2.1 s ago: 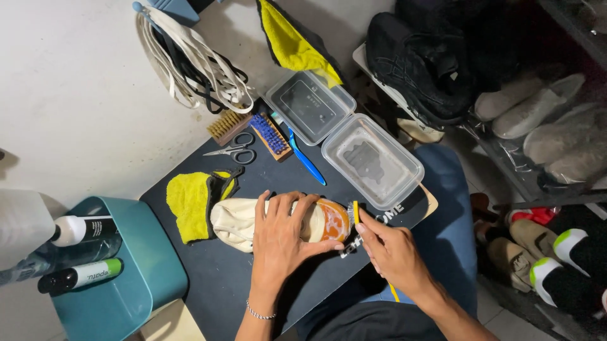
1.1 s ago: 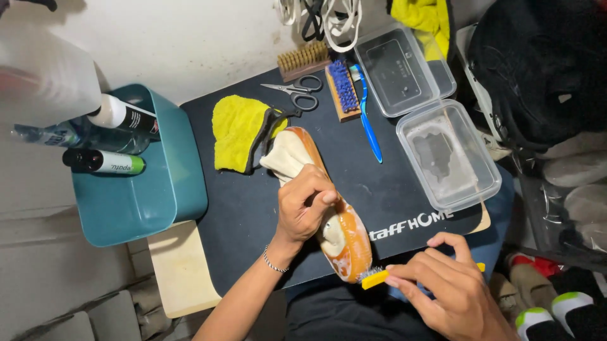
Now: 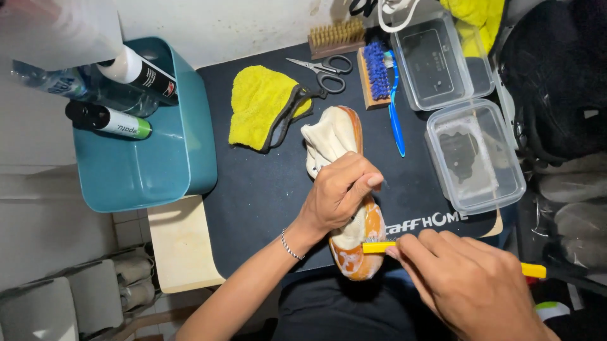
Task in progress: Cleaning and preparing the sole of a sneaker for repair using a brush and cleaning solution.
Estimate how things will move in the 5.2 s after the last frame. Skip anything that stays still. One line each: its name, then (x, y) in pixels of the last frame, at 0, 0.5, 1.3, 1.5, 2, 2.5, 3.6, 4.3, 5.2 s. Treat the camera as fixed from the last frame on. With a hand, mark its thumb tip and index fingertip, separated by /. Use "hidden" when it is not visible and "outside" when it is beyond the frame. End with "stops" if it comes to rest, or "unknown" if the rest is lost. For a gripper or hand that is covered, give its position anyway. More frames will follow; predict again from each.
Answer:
cream canvas sneaker with gum sole: (347, 192) (348, 191) (338, 193) (338, 194) (336, 195) (339, 197) (329, 196) (331, 198) (323, 210)
yellow-handled brush: (451, 259) (426, 265) (408, 227) (406, 253) (401, 272) (411, 212) (396, 180) (382, 177) (366, 196)
yellow microfiber cloth with grey edge: (265, 108) (265, 108) (265, 108) (265, 108) (265, 108) (265, 108) (265, 108) (265, 108) (281, 82)
left hand: (376, 175)/(376, 190) (378, 178)/(375, 189) (355, 171)/(345, 190) (361, 173)/(350, 189) (356, 174)/(349, 189) (314, 155)/(321, 166) (347, 152)/(330, 139) (344, 157)/(329, 119) (329, 167)/(304, 134)
right hand: (395, 251)/(418, 261) (379, 270)/(405, 274) (379, 229)/(386, 235) (377, 256)/(385, 255) (366, 271)/(381, 276) (370, 207)/(389, 211) (398, 178)/(395, 172) (388, 165)/(388, 150) (294, 72)/(295, 70)

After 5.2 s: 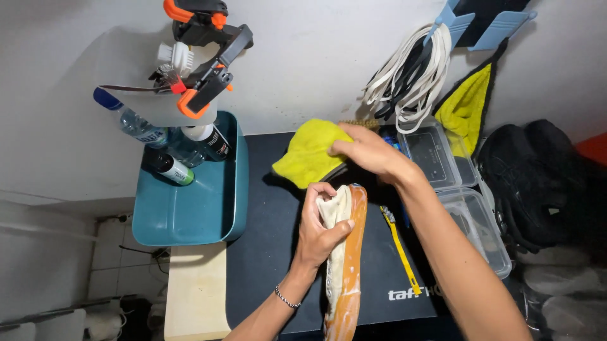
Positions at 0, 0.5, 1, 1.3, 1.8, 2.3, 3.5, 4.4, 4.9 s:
cream canvas sneaker with gum sole: (342, 260) (335, 263) (334, 266) (326, 266) (335, 260) (333, 262) (336, 260) (330, 244) (337, 222)
yellow microfiber cloth with grey edge: (313, 153) (347, 176) (340, 205) (348, 263) (480, 218) (344, 183) (368, 227) (347, 245) (403, 234)
left hand: (350, 223)/(331, 195) (330, 190)/(320, 188) (320, 192)/(315, 190) (323, 190)/(315, 192) (321, 198)/(311, 199) (315, 187)/(306, 190) (320, 183)/(311, 186) (321, 171)/(313, 172) (318, 155)/(310, 159)
right hand: (327, 148)/(326, 146) (367, 188)/(353, 172) (358, 243)/(341, 229) (388, 297)/(362, 292) (531, 251)/(519, 200) (352, 202)/(339, 190) (399, 256)/(391, 229) (357, 297)/(351, 291) (433, 255)/(429, 231)

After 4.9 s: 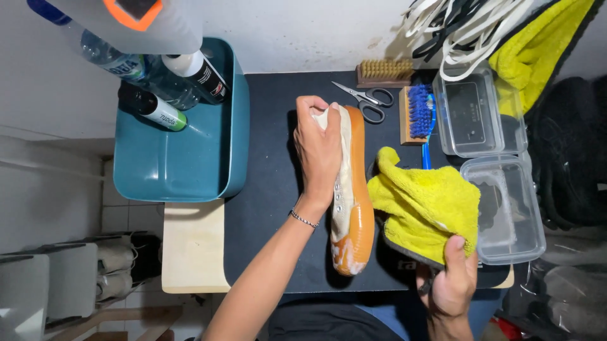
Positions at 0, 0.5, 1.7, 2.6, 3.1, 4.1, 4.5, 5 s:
cream canvas sneaker with gum sole: (349, 189) (350, 190) (347, 185) (346, 193) (343, 188) (345, 179) (343, 181) (326, 171)
yellow microfiber cloth with grey edge: (425, 208) (374, 213) (476, 287) (379, 229) (415, 225) (378, 231) (378, 252) (372, 224)
left hand: (333, 107)/(323, 111) (338, 110)/(333, 115) (322, 106)/(314, 104) (325, 114)/(314, 112) (310, 111)/(304, 110) (387, 160)/(363, 161) (378, 160)/(357, 160) (358, 147)/(337, 151)
right hand: (459, 237)/(456, 206) (374, 260)/(367, 236) (525, 309)/(474, 270) (362, 239)/(370, 220) (411, 224)/(410, 201) (374, 238)/(374, 227) (386, 265)/(378, 259) (372, 232)/(371, 215)

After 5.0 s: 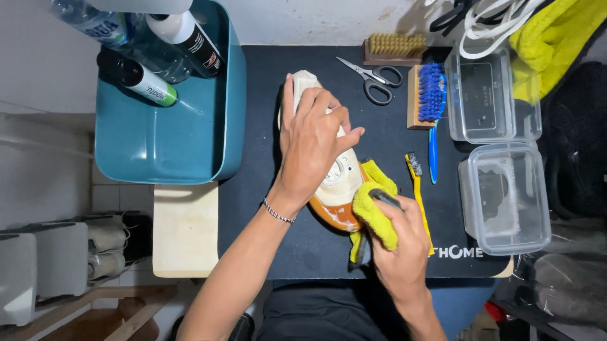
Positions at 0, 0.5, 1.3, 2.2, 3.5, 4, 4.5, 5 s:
cream canvas sneaker with gum sole: (327, 153) (325, 151) (327, 153) (317, 149) (315, 144) (310, 144) (314, 147) (330, 156)
yellow microfiber cloth with grey edge: (375, 210) (382, 222) (383, 223) (373, 219) (366, 218) (367, 218) stops
left hand: (363, 128)/(341, 132) (360, 126)/(340, 128) (361, 125)/(340, 126) (375, 126)/(339, 146) (301, 117)/(298, 153) (290, 117)/(297, 151) (301, 123)/(302, 155) (315, 132)/(320, 168)
right hand: (375, 219)/(374, 201) (386, 236)/(389, 221) (399, 239)/(385, 219) (367, 233)/(373, 228) (361, 236)/(368, 234) (363, 237)/(372, 234) (367, 241)/(378, 233) (370, 249)/(381, 240)

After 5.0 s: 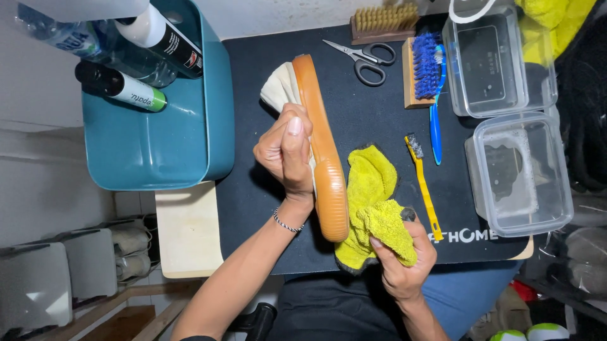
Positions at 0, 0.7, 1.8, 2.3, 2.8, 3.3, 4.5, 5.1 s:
cream canvas sneaker with gum sole: (316, 147) (325, 147) (303, 143) (298, 139) (294, 145) (285, 157) (369, 178) (378, 166)
yellow microfiber cloth with grey edge: (373, 210) (370, 218) (358, 208) (370, 195) (374, 134) (338, 69) stops
left hand: (296, 123)/(308, 159) (330, 125)/(321, 162) (278, 110)/(293, 150) (267, 97)/(280, 146) (263, 92)/(277, 146) (257, 143)/(282, 185) (353, 166)/(368, 109) (337, 115)/(346, 74)
right hand: (374, 238)/(386, 228) (374, 258)/(383, 250) (342, 234)/(344, 232) (358, 219)/(395, 165) (366, 149)/(386, 106) (365, 142)/(358, 121) (356, 259)/(383, 151) (353, 235)/(418, 161)

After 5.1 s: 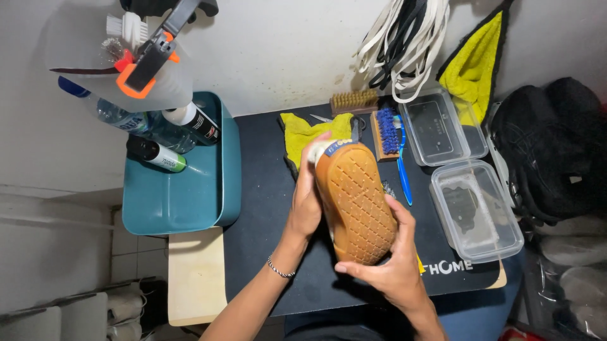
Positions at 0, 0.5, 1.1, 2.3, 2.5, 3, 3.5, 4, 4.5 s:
cream canvas sneaker with gum sole: (356, 202) (340, 210) (334, 212) (336, 210) (339, 211) (340, 212) (339, 212) (340, 212) (350, 208)
yellow-handled brush: (390, 192) (390, 192) (396, 220) (495, 219) (490, 219) (485, 224) (525, 223) (517, 228) (501, 242)
left hand: (321, 164)/(326, 137) (300, 148)/(311, 131) (316, 148)/(318, 143) (323, 149)/(321, 144) (324, 149)/(321, 144) (323, 149)/(322, 144) (324, 149)/(322, 145) (323, 149)/(322, 145) (345, 154)/(337, 139)
right hand: (342, 263)/(388, 198) (355, 272)/(380, 227) (396, 239)/(407, 212) (487, 221)/(494, 212) (481, 219)/(484, 209) (479, 222)/(481, 213) (523, 230)/(532, 208) (508, 238)/(533, 198) (501, 248)/(520, 219)

